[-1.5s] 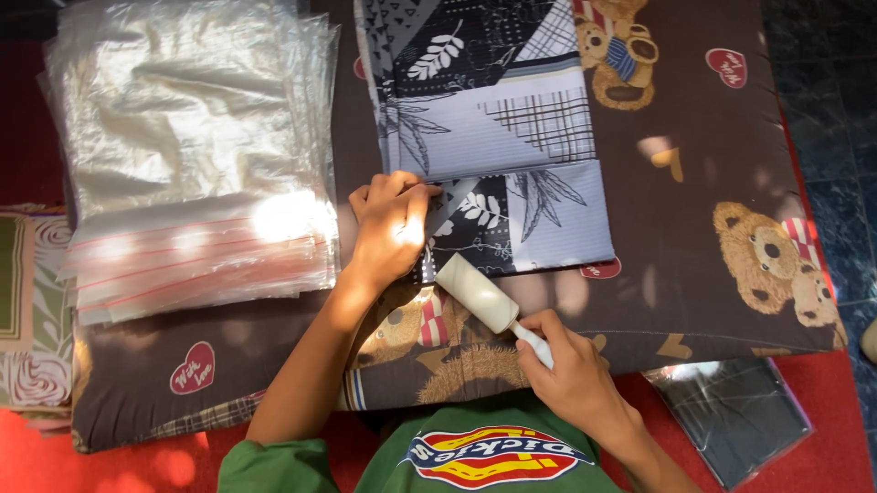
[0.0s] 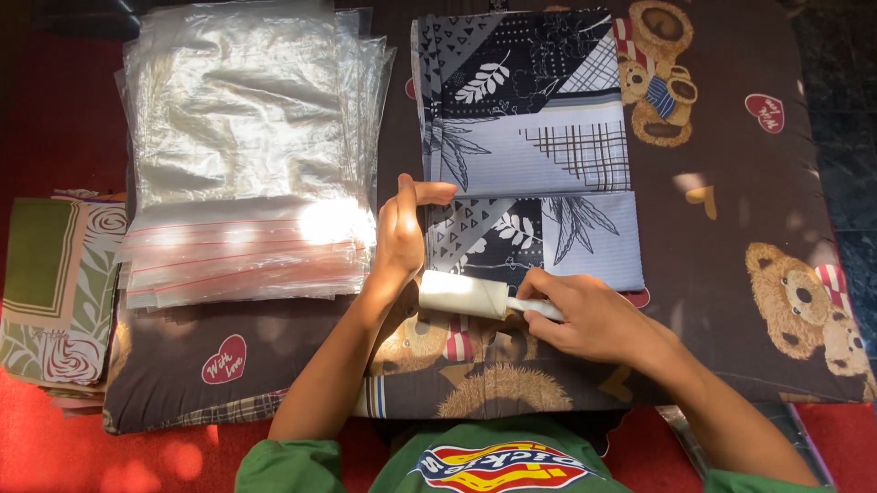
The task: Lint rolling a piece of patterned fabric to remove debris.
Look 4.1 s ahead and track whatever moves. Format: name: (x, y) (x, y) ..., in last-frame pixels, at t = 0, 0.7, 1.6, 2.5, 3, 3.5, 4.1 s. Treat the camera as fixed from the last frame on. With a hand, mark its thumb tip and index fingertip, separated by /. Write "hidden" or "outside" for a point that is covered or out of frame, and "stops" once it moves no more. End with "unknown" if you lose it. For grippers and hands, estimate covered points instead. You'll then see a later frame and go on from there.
white lint roller: (477, 297) (470, 200) (548, 238) (552, 288) (623, 243) (582, 297) (680, 259)
left hand: (398, 179)/(456, 190) (408, 203)/(433, 203) (445, 220)/(454, 206) stops
right hand: (529, 314)/(531, 303) (517, 212)/(514, 200) (577, 287)/(582, 277) (591, 333)/(593, 315) (641, 299)/(648, 285) (616, 348)/(616, 328) (673, 320)/(689, 309)

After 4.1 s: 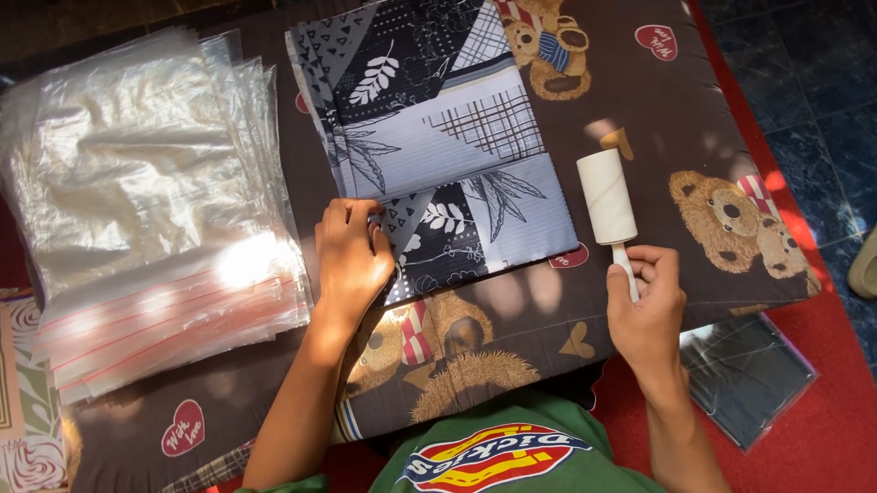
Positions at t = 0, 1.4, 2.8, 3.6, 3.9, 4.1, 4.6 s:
white lint roller: (608, 210) (415, 293) (499, 199) (589, 191) (564, 182) (583, 168) (596, 249)
folded black and grey patterned fabric: (433, 145) (433, 145) (433, 145) (433, 145) (436, 144) (442, 146) (460, 207)
left hand: (376, 230)/(380, 212) (297, 209)/(353, 199) (377, 221)/(380, 207) (411, 294)/(404, 271) (411, 309)/(411, 289) (406, 303)/(406, 296) (419, 365)/(416, 364)
right hand: (615, 271)/(628, 256) (463, 314)/(464, 299) (532, 249)/(536, 235) (586, 248)/(606, 245) (575, 244)/(587, 240) (577, 242)/(590, 235) (592, 310)/(608, 310)

